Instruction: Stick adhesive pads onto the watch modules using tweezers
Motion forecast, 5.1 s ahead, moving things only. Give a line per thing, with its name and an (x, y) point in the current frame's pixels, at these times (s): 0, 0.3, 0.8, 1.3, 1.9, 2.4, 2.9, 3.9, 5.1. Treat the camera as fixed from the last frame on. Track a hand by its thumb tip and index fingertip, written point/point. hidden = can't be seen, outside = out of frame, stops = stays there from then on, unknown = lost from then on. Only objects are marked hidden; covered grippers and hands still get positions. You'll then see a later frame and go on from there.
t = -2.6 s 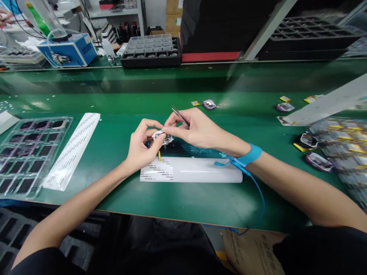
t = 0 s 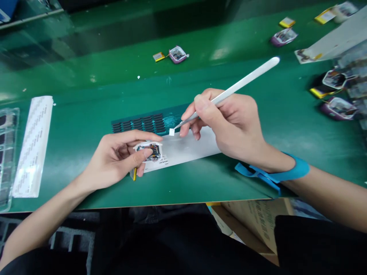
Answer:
white watch module with battery: (149, 151) (160, 157) (159, 155) (160, 154) (139, 126) (147, 130) (147, 131) (128, 124) (127, 129)
metal tweezers: (226, 93) (209, 129) (201, 124) (202, 125) (237, 86) (193, 102) (190, 104) (203, 148) (180, 169)
small white adhesive pad: (172, 132) (158, 161) (157, 156) (157, 155) hidden hidden hidden hidden hidden
left hand: (154, 151)/(162, 141) (165, 167)/(175, 147) (167, 166)/(174, 140) (166, 164)/(173, 140) (141, 131)/(146, 126) (145, 130)/(153, 127) (147, 130)/(156, 128) (138, 126)/(143, 129) (143, 129)/(135, 127)
right hand: (191, 97)/(183, 125) (174, 138)/(176, 161) (167, 133)/(168, 151) (166, 136)/(172, 156) (199, 90)/(193, 110) (174, 105)/(167, 114) (174, 108)/(169, 115) (191, 137)/(165, 136) (163, 154)/(152, 156)

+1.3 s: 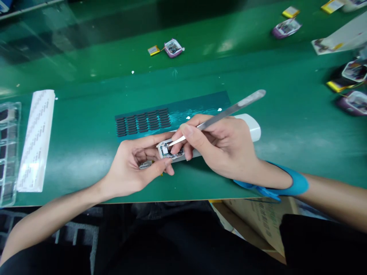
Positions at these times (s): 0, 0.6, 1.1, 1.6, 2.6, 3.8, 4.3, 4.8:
white watch module with battery: (170, 149) (146, 120) (154, 124) (154, 126) (136, 117) (134, 122) (139, 122) (94, 87)
metal tweezers: (217, 118) (258, 74) (202, 95) (198, 98) (216, 142) (189, 166) (196, 157) (197, 156)
left hand: (173, 160)/(180, 136) (146, 126)/(151, 121) (151, 125)/(159, 122) (153, 126)/(162, 123) (144, 121)/(149, 123) (150, 124)/(140, 121) (153, 125)/(149, 113) (105, 87)/(93, 78)
right hand: (177, 129)/(180, 151) (213, 79)/(204, 103) (182, 99)/(174, 108) (182, 102)/(175, 110) (202, 132)/(174, 130) (170, 150)/(159, 152) (176, 144)/(154, 145) (181, 140)/(163, 137)

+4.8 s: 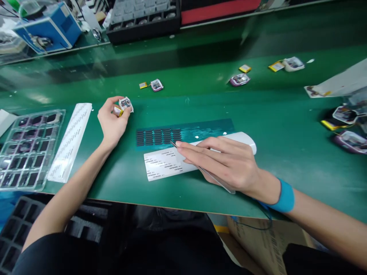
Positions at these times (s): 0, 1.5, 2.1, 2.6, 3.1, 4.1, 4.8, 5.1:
white watch module with battery: (126, 105) (104, 94) stops
purple watch module with battery: (157, 85) (186, 144) (181, 142) (187, 152) (187, 152) (183, 152) (168, 170) (171, 169)
metal tweezers: (202, 167) (210, 160) (211, 153) (222, 159) (219, 143) (203, 176) (239, 134) (208, 138)
white adhesive pad sheet, partly used: (198, 157) (198, 157) (198, 157) (198, 157) (198, 157) (198, 157) (202, 156) (205, 153)
left hand: (132, 105)/(125, 98) (192, 144)/(185, 138) (192, 141)/(180, 139) (193, 154)/(196, 147) (194, 154)/(193, 146) (191, 148)/(183, 149) (164, 168)/(173, 166) (168, 169)/(176, 166)
right hand: (191, 154)/(177, 150) (189, 146)/(190, 141) (193, 144)/(192, 141) (198, 143)/(194, 143) (209, 130)/(200, 119) (201, 154)/(190, 146) (259, 101)/(215, 143) (191, 139)/(190, 146)

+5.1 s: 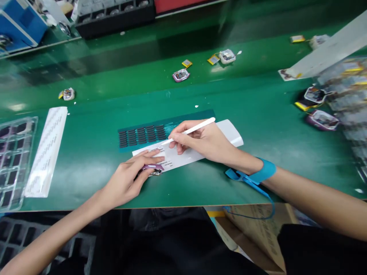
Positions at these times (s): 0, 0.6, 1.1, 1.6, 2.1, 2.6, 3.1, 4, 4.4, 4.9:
purple watch module with battery: (153, 169) (152, 169) (151, 168) (148, 166) (173, 145) (176, 147) (176, 147) (155, 134) (158, 136) (152, 127)
metal tweezers: (187, 132) (183, 131) (181, 134) (185, 127) (207, 112) (203, 114) (203, 115) (190, 117) (187, 118) (203, 115)
small white adhesive pad: hidden hidden hidden (164, 153) (170, 145) (171, 146) (170, 147) hidden hidden hidden
left hand: (153, 169)/(160, 165) (151, 168)/(160, 165) (151, 167)/(160, 165) (150, 163)/(158, 160) (172, 147)/(181, 137) (175, 156)/(182, 138) (177, 156)/(181, 139) (153, 133)/(158, 131) (156, 136)/(163, 134) (147, 124)/(154, 123)
right hand: (168, 136)/(171, 142) (171, 130)/(176, 147) (169, 136)/(173, 153) (173, 123)/(172, 142) (189, 110)/(184, 132) (183, 116)/(181, 139) (184, 118)/(180, 139) (175, 121)/(170, 128) (176, 121)/(176, 135) (188, 110)/(172, 106)

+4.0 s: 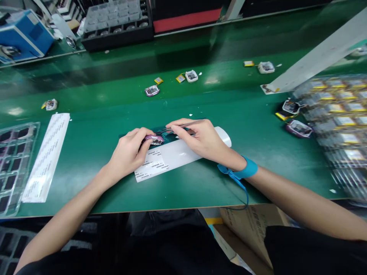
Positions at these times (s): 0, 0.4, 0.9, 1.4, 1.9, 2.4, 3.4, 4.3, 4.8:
purple watch module with battery: (154, 140) (156, 142) (151, 133) (148, 135) (144, 138) (147, 137) (98, 96) (78, 95) (78, 95)
purple watch module with battery: (152, 91) (152, 91) (152, 91) (152, 91) (152, 91) (152, 91) (152, 91) (155, 130) (169, 150)
metal tweezers: (185, 125) (182, 125) (196, 124) (192, 164) (182, 169) (178, 170) (179, 173) (190, 168) (197, 165)
left hand: (151, 139)/(156, 137) (154, 142)/(160, 140) (146, 131)/(153, 130) (151, 136)/(149, 136) (152, 136)/(139, 143) (152, 136)/(145, 140) (106, 94)/(101, 89) (159, 127)/(158, 129) (169, 147)/(175, 146)
right hand: (172, 128)/(167, 134) (172, 128)/(172, 141) (183, 119)/(168, 115) (182, 154)/(163, 151) (171, 158)/(160, 154) (168, 159)/(158, 156) (173, 162)/(160, 158) (188, 140)/(172, 137) (175, 157)/(173, 148)

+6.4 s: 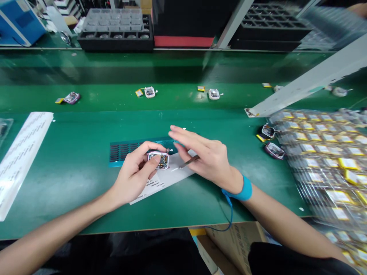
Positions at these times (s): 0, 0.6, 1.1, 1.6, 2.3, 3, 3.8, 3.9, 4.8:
purple watch module with battery: (158, 160) (160, 162) (162, 166) (145, 192) (145, 190) (156, 163) (156, 165) (155, 164) (151, 152)
metal tweezers: (190, 160) (178, 182) (181, 171) (184, 161) (182, 161) (184, 141) (181, 145) (181, 147) (173, 142)
white adhesive pad sheet, partly used: (172, 174) (172, 174) (172, 174) (174, 166) stops
left hand: (164, 155)/(166, 153) (162, 162)/(161, 160) (164, 163)/(163, 159) (142, 190)/(154, 184) (143, 188)/(153, 186) (162, 170)/(164, 152) (160, 170)/(166, 153) (156, 165)/(166, 153) (147, 152)/(156, 151)
right hand: (181, 145)/(168, 136) (178, 161)/(164, 152) (163, 156)/(161, 161) (171, 153)/(169, 173) (171, 156)/(168, 175) (168, 140)/(163, 157) (166, 142)/(165, 166) (167, 146)/(163, 163) (164, 143)/(157, 144)

